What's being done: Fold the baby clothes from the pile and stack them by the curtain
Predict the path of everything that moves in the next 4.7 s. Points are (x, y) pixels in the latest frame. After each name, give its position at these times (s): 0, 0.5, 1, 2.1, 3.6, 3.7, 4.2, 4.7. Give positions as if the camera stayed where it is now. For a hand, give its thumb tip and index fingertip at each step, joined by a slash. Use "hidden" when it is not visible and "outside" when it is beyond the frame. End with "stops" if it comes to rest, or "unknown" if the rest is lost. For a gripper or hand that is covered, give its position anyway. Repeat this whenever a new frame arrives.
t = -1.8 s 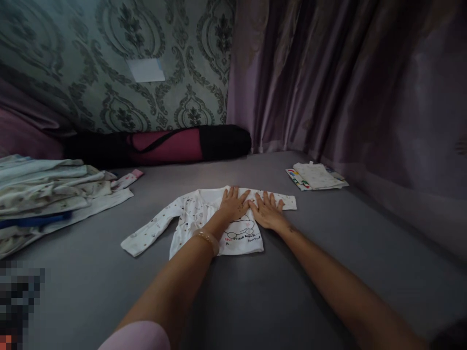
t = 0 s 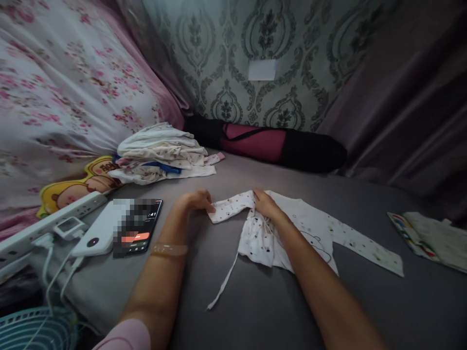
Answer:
left hand: (213, 211)/(210, 207) (208, 181)/(208, 183) (209, 183)/(206, 184) (257, 195)/(256, 188) (218, 188)/(216, 181) (221, 188)/(218, 180) (269, 244)/(272, 247) (275, 251)/(267, 246)
right hand: (256, 196)/(250, 192) (250, 197)/(252, 190) (246, 198)/(251, 189) (245, 203)/(249, 190) unknown

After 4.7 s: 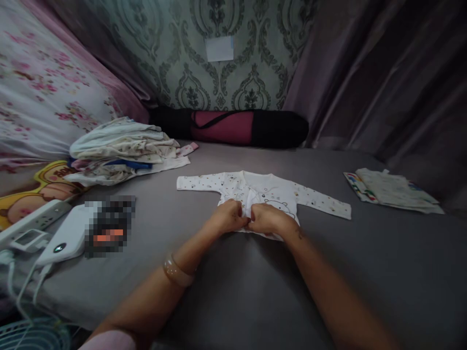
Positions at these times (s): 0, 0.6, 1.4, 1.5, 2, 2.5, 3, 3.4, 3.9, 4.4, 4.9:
left hand: (247, 220)/(241, 218) (243, 211)/(243, 217) (252, 208)/(254, 210) (245, 191)/(249, 193) (242, 185)/(250, 187) (249, 186)/(254, 185) (254, 186)/(258, 182) (253, 187)/(257, 176) (249, 181)/(256, 175) (256, 197)/(249, 199) (249, 203)/(246, 202)
right hand: (251, 226)/(253, 224) (261, 218)/(259, 218) (259, 218)/(256, 221) (257, 220)/(257, 224) (260, 186)/(256, 184) (263, 187)/(258, 185) (265, 183)/(264, 180) (262, 188)/(261, 188) (262, 200)/(258, 202) (274, 179)/(273, 178) (275, 175)/(275, 176)

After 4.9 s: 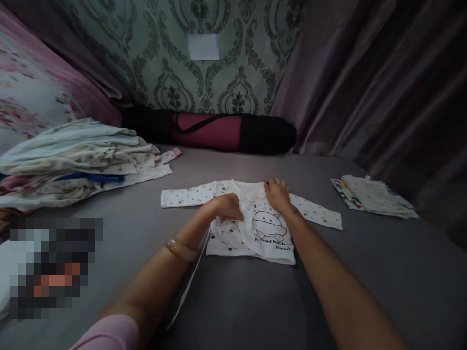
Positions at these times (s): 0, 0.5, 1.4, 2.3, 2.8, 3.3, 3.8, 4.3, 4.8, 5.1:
left hand: (240, 219)/(236, 219) (235, 210)/(226, 211) (214, 250)/(216, 237) (200, 256)/(209, 258) (219, 247)/(230, 249) unknown
right hand: (266, 185)/(265, 184) (287, 200)/(283, 201) (292, 260)/(287, 255) (297, 268)/(291, 267) (281, 261)/(275, 262) (263, 252)/(257, 255) (268, 233)/(267, 215) (263, 234)/(263, 216) (234, 214)/(236, 199) (234, 214)/(236, 200)

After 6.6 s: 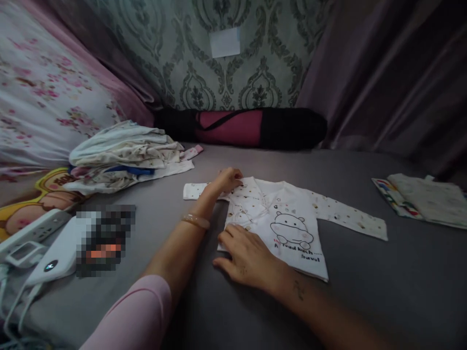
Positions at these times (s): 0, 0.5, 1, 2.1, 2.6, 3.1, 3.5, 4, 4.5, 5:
left hand: (241, 183)/(242, 181) (240, 175)/(241, 177) (239, 175)/(238, 177) (248, 178)/(248, 178) (238, 176)/(237, 180) (214, 189)/(208, 189) (194, 185)/(189, 185) (189, 179)/(184, 180) (265, 192)/(268, 195) (270, 196)/(268, 197)
right hand: (216, 262)/(222, 251) (225, 246)/(222, 252) (220, 258)/(222, 260) (286, 181)/(287, 183) (243, 192)/(245, 180) (243, 193)/(250, 180) unknown

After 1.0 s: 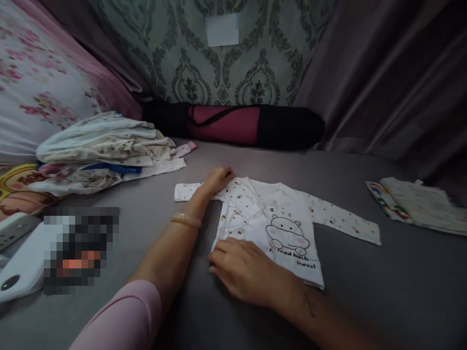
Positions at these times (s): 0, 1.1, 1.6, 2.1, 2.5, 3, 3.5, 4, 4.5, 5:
left hand: (234, 175)/(233, 177) (244, 178)/(243, 178) (233, 177)/(232, 180) (207, 191)/(201, 189) (186, 186)/(180, 185) (181, 178)/(175, 180) (262, 195)/(264, 198) (266, 198)/(263, 199) (262, 197)/(265, 194) (271, 199)/(277, 193)
right hand: (213, 270)/(215, 270) (283, 183)/(283, 184) (238, 194)/(241, 181) (238, 195)/(246, 181) unknown

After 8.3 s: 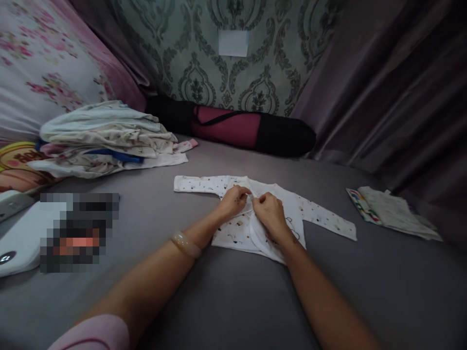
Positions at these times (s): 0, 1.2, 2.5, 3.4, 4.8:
left hand: (245, 196)/(252, 194) (249, 200)/(254, 195) (251, 200)/(257, 197) (254, 196)/(254, 198) (252, 205)/(247, 210)
right hand: (258, 199)/(257, 202) (262, 198)/(258, 192) (263, 193)/(263, 188) (263, 192)/(266, 187) (258, 243)/(256, 248)

